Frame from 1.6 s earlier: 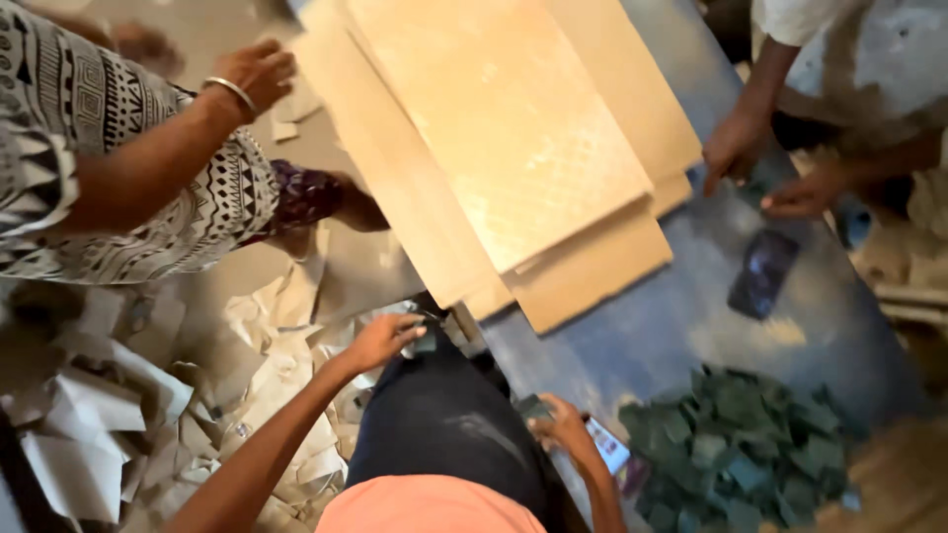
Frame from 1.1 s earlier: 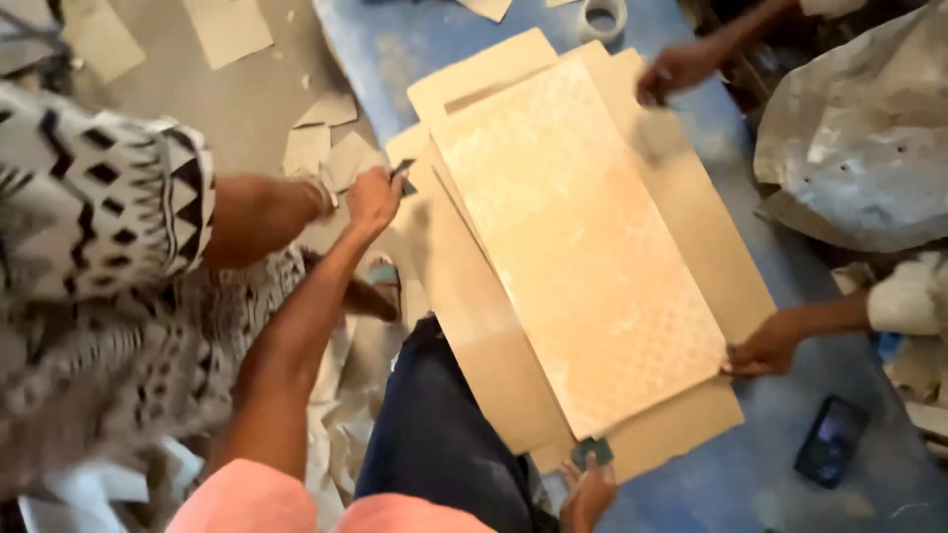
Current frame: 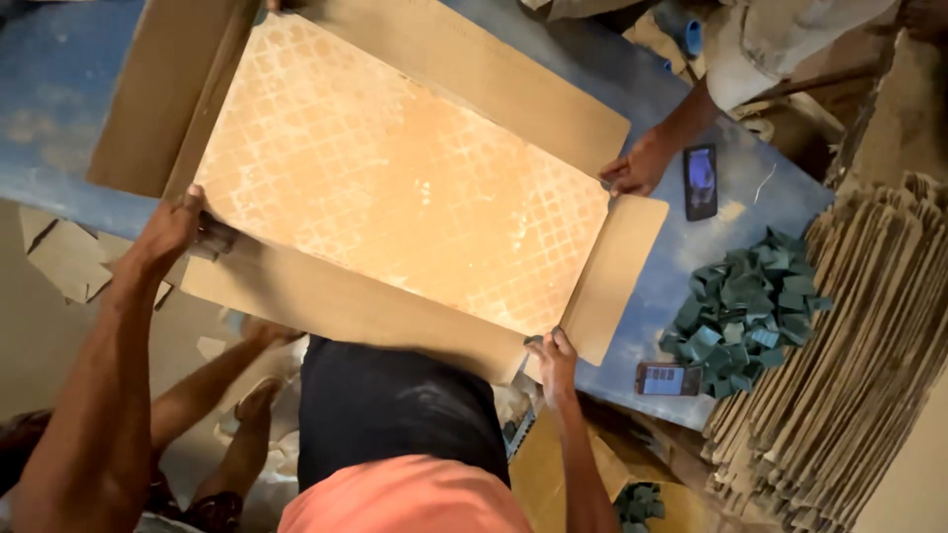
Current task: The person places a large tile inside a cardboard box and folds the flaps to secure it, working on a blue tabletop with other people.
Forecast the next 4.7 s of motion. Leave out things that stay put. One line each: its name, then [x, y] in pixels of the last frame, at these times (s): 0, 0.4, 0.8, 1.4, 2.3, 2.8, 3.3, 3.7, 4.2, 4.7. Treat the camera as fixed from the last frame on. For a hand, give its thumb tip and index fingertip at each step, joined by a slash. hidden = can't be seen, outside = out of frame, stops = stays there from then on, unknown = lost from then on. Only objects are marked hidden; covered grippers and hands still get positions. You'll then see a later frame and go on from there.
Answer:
cardboard box blank: [393, 181] [399, 182] [433, 183] [439, 206] [433, 226] [430, 213] [434, 218] [417, 213] [499, 126] outside
large beige tile: [400, 178] [405, 175] [430, 184] [432, 196] [433, 216] [428, 213] [433, 212] [423, 213] [498, 123] outside
left hand: [197, 187]/[209, 217] [199, 194]/[186, 209] [198, 217]/[168, 222] [239, 220]/[231, 194] [241, 223]/[213, 236] [217, 219]/[214, 210] [227, 228]/[222, 223] [393, 304]/[386, 271] [490, 244]/[505, 222] [517, 354]/[519, 326]
right hand: [547, 332]/[544, 332] [550, 334]/[546, 327] [558, 335]/[563, 336] [546, 322]/[555, 308] [564, 320]/[546, 325] unknown

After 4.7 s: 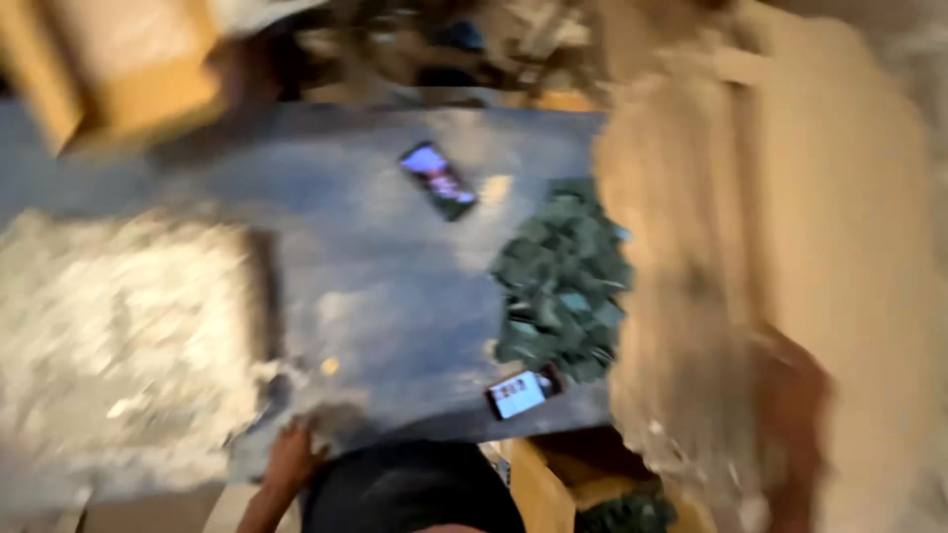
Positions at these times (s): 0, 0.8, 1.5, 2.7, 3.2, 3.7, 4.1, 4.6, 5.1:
cardboard box blank: [844, 252] [172, 306] [112, 333] [173, 329] [192, 311] stops
green corner protector: hidden hidden hidden hidden hidden [464, 362] [371, 481] outside [95, 522]
green corner protector: hidden hidden hidden hidden hidden hidden [445, 322] [441, 333] [354, 380]
left hand: [327, 443]/[318, 412] [153, 466]/[107, 451] [152, 503]/[76, 504] [289, 463]/[214, 476] [359, 492]/[321, 480] [461, 396]/[444, 364] [375, 489]/[373, 471] outside/[372, 525] [115, 522]/outside
right hand: [755, 349]/[766, 338] [215, 463]/[201, 444] [212, 420]/[185, 387] [492, 373]/[490, 354] [523, 314]/[534, 306] [486, 362]/[489, 362] [468, 337]/[468, 317] [444, 329]/[448, 322] [370, 377]/[375, 389]

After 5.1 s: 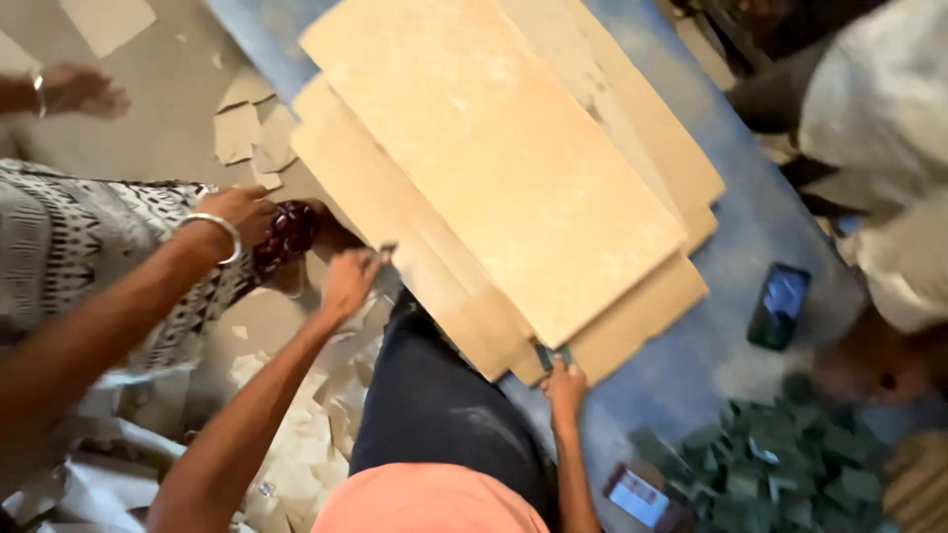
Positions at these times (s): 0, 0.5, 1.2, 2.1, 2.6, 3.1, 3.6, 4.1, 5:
cardboard box blank: [504, 170] [504, 170] [504, 170] [504, 170] [504, 170] [518, 192] [516, 199] [522, 197] [506, 215]
large beige tile: [496, 155] [496, 155] [505, 157] [501, 167] [502, 163] [498, 161] [497, 167] [503, 169] [486, 178]
green corner protector: [382, 252] [345, 87] [347, 101] [336, 91] [338, 81] [336, 92] hidden hidden hidden
left hand: [390, 265]/[370, 278] [350, 89]/[334, 103] [352, 90]/[347, 119] [336, 86]/[329, 96] [337, 81]/[336, 87] [331, 90]/[306, 74] [335, 109]/[357, 69] [346, 96]/[317, 99] [356, 98]/[318, 73]
right hand: [561, 368]/[553, 378] [562, 363]/[556, 364] [566, 363]/[560, 359] [577, 368]/[568, 374] [569, 363]/[563, 373] [564, 363]/[563, 361] [541, 345]/[571, 341] [571, 351]/[564, 345] [555, 353]/[534, 360]

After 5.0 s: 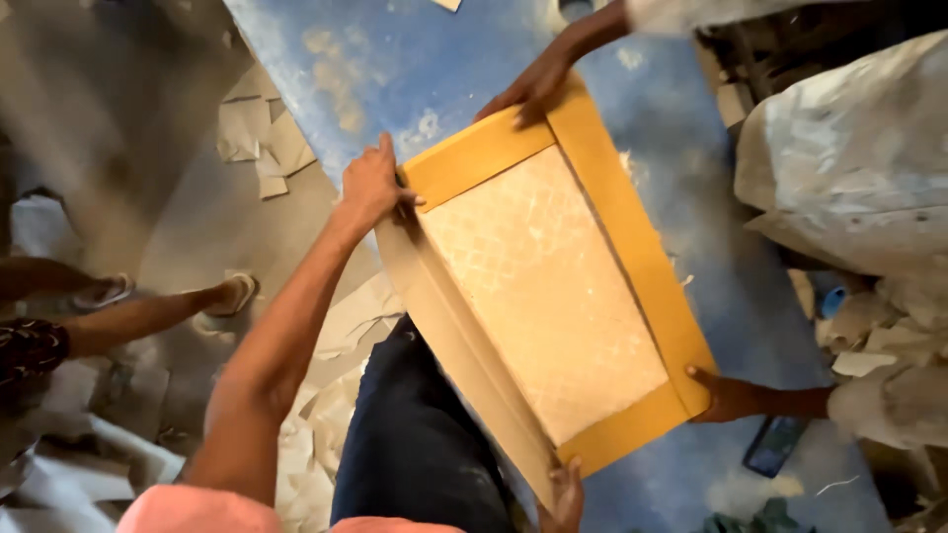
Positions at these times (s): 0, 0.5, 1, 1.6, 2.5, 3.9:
cardboard box blank: [541, 296] [533, 303] [549, 299] [666, 221] hidden hidden
cardboard box blank: hidden hidden hidden outside outside [523, 264]
large beige tile: [544, 293] [528, 304] [551, 296] [703, 250] hidden hidden
left hand: [423, 199]/[385, 165] [367, 203]/[359, 178] [478, 306]/[451, 239] [565, 379]/[574, 349] outside [458, 360]/[407, 321]

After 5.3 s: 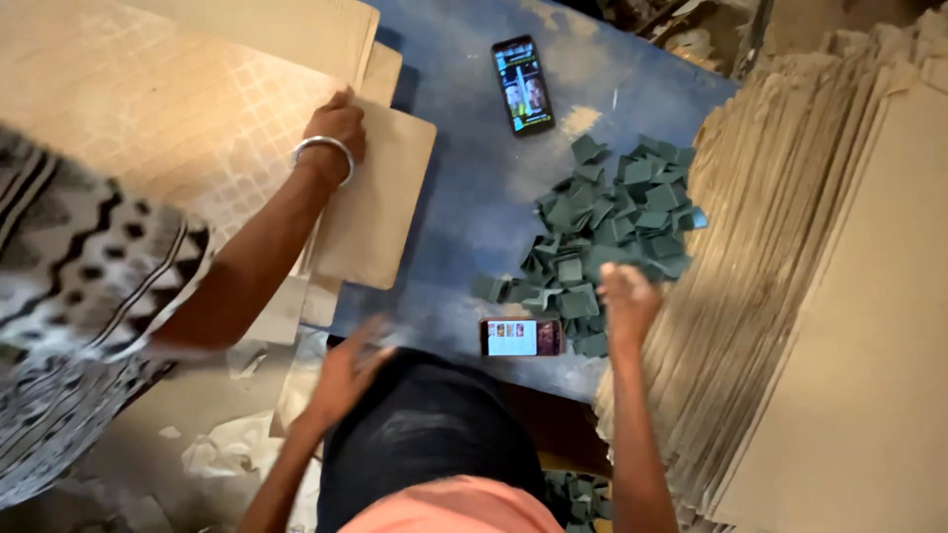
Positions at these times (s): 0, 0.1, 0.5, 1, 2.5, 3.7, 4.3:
cardboard box blank: [222, 148] [222, 148] [222, 148] [222, 148] [222, 148] [224, 131] [197, 132]
large beige tile: [148, 126] [148, 126] [148, 126] [148, 126] [148, 126] [153, 119] [111, 119]
green corner protector: hidden hidden [340, 347] [336, 416] outside outside hidden
green corner protector: [487, 289] [487, 289] [487, 289] [471, 329] [371, 271] [372, 268] hidden
left hand: [390, 354]/[381, 316] [438, 341]/[425, 290] [345, 347]/[340, 339] [331, 427]/[339, 403] outside outside outside
right hand: [602, 270]/[601, 274] [538, 306]/[531, 303] [467, 320]/[472, 324] [476, 326]/[488, 324] [367, 261]/[371, 267] [364, 268]/[378, 264] [293, 266]/[322, 230]

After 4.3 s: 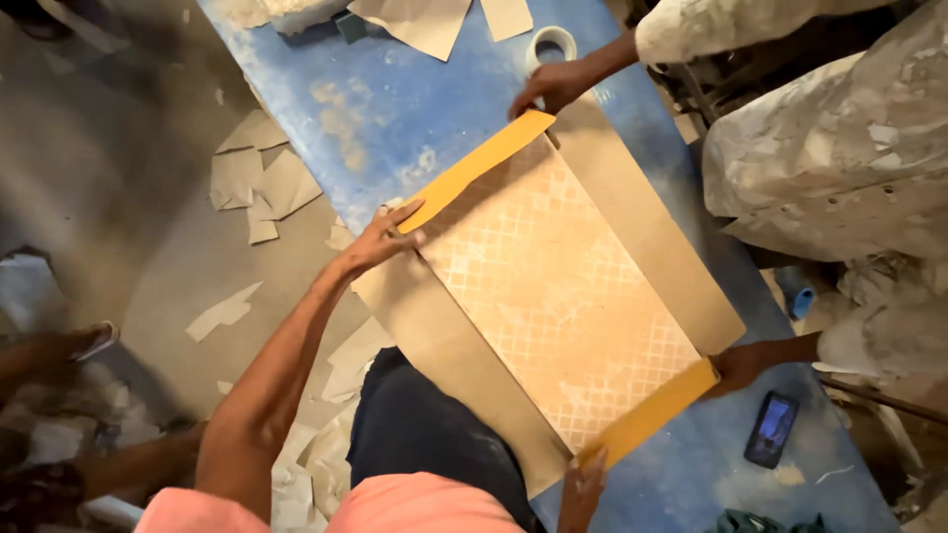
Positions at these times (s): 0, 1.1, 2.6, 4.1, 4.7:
cardboard box blank: [551, 296] [538, 305] [647, 285] hidden hidden
large beige tile: [557, 296] [537, 306] [700, 313] hidden hidden
left hand: [422, 242]/[421, 199] [416, 209]/[402, 199] [600, 414]/[621, 392] [522, 501]/[528, 478] outside/[688, 529]
right hand: [574, 459]/[610, 449] [599, 466]/[587, 480] outside outside outside

